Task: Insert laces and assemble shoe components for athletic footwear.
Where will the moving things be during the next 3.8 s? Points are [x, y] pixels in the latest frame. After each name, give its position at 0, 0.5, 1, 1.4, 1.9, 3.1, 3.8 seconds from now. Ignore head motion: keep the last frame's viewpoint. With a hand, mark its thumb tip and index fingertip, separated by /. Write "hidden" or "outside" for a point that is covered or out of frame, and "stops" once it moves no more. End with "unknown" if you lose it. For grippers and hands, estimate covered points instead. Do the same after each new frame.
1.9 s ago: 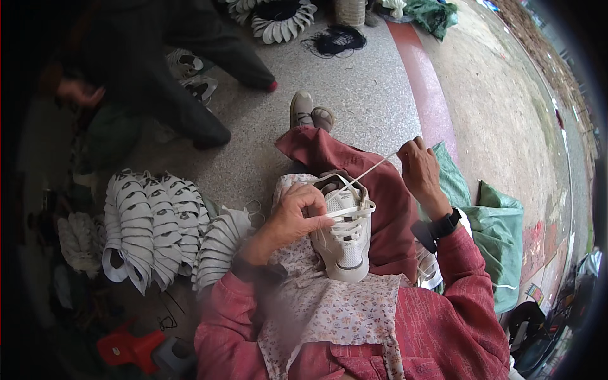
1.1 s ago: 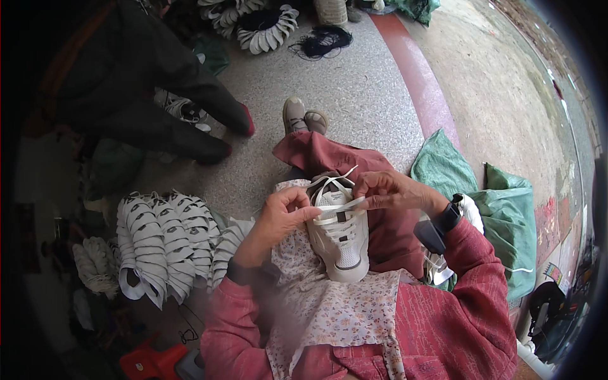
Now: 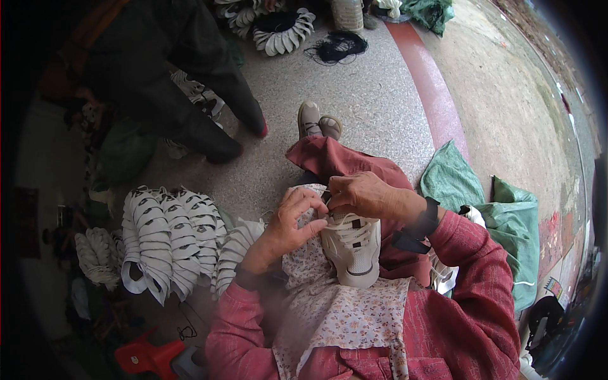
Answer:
left hand: [323, 225]/[322, 214] [322, 221]/[318, 215] [321, 218]/[315, 214] [324, 213]/[324, 218] [328, 214]/[327, 221] [344, 232]/[339, 216] [341, 234]/[334, 221]
right hand: [340, 212]/[339, 209] [346, 212]/[342, 206] [338, 212]/[335, 203] [339, 214]/[346, 210] [344, 210]/[352, 208] [384, 227]/[379, 212] [384, 223]/[380, 218]

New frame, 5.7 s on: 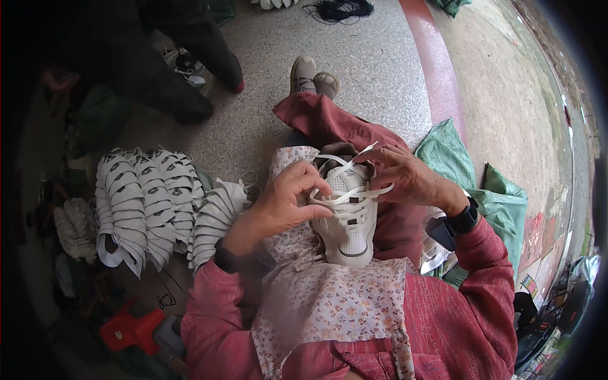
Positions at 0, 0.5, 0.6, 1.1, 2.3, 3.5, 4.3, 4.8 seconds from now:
laced white sneaker upper: [346, 214] [345, 219] [346, 218] [344, 219] [344, 204] [344, 204] [337, 211] [334, 204]
white shoelace: [350, 196] [350, 194] [351, 193] [348, 193] [353, 186] [353, 186] [339, 189] [339, 171]
left hand: [327, 210]/[328, 197] [331, 206]/[326, 197] [331, 207]/[330, 193] [335, 207]/[334, 195] [302, 188]/[299, 176] [304, 175]/[308, 162] [322, 180]/[310, 153] [315, 167]/[310, 158]
right hand: [381, 200]/[373, 194] [382, 198]/[376, 186] [382, 200]/[379, 189] [390, 200]/[379, 192] [404, 151]/[401, 143] [390, 160]/[379, 151] [537, 322]/[552, 308] [546, 343]/[548, 342]

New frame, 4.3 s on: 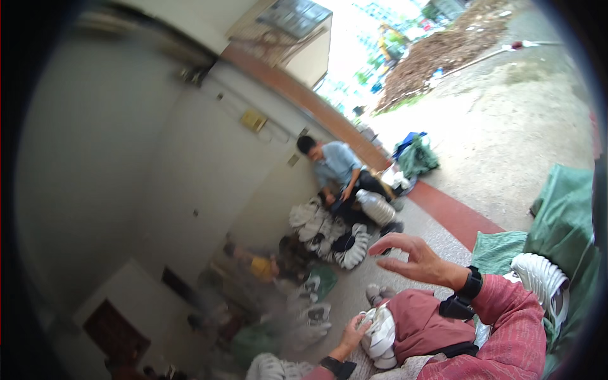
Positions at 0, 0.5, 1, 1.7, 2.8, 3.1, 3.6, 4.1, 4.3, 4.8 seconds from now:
left hand: [368, 325]/[363, 318] [366, 322]/[365, 321] [367, 318]/[369, 318] [368, 316]/[372, 312] [368, 320]/[367, 315] [364, 328]/[361, 323] [362, 342]/[363, 332] [367, 350]/[373, 339] stops
right hand: [384, 265]/[379, 254] [448, 239]/[438, 238] [310, 288]/[312, 293] [337, 295]/[341, 304] [389, 316]/[385, 310] [387, 315]/[383, 310] [397, 311]/[393, 305] [400, 313]/[393, 310] stops

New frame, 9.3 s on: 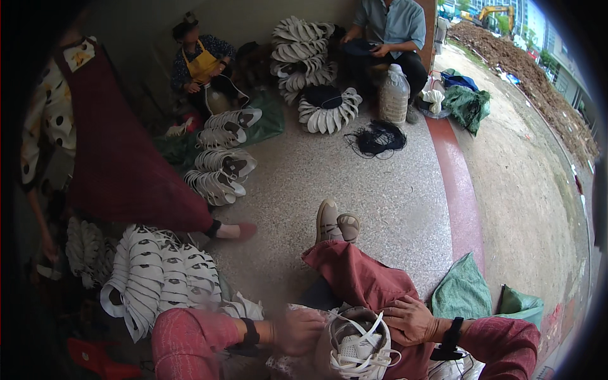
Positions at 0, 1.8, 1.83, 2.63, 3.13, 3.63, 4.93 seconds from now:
laced white sneaker upper: [356, 350] [356, 350] [356, 350] [356, 350] [356, 350] [350, 363] [232, 353]
white shoelace: [364, 355] [364, 355] [364, 355] [364, 355] [364, 355] [364, 355] [194, 340]
left hand: [311, 345]/[326, 332] [307, 348]/[323, 329] [306, 348]/[323, 329] [308, 347]/[322, 331] [319, 339]/[323, 326] [341, 312]/[345, 310] [196, 320]/[209, 301]
right hand: [392, 330]/[385, 321] [390, 331]/[380, 320] [390, 331]/[380, 320] [390, 331]/[381, 320] [391, 326]/[384, 319] [393, 327]/[385, 309] [366, 333]/[360, 320]

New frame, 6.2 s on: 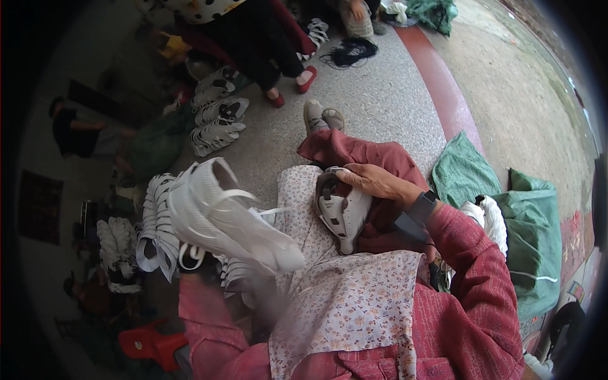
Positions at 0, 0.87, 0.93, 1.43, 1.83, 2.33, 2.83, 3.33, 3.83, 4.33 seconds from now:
laced white sneaker upper: [231, 218] [236, 191] [244, 188] [282, 186] [275, 191] stops
white shoelace: hidden [224, 195] [232, 191] [277, 181] [274, 186] stops
unlaced white sneaker upper: [343, 209] [346, 205] [344, 205] [345, 204] [346, 208] [363, 206] [347, 206] [348, 207] [344, 208] [348, 213]
left hand: [220, 192]/[231, 177] [208, 203]/[213, 204] [219, 200]/[223, 201] [269, 191]/[259, 185] [303, 183]/[300, 166] [346, 183]/[337, 155] [350, 178]/[343, 151] [350, 177]/[346, 152] [341, 176]/[337, 152] [345, 171]/[339, 164]
right hand: [341, 176]/[344, 178] [351, 180]/[343, 167] [352, 182]/[347, 167] [357, 191]/[353, 174] [350, 180]/[345, 170] [356, 176]/[340, 170] [342, 160]/[344, 149] [348, 155]/[345, 157] [339, 161]/[339, 162] [345, 154]/[346, 161]

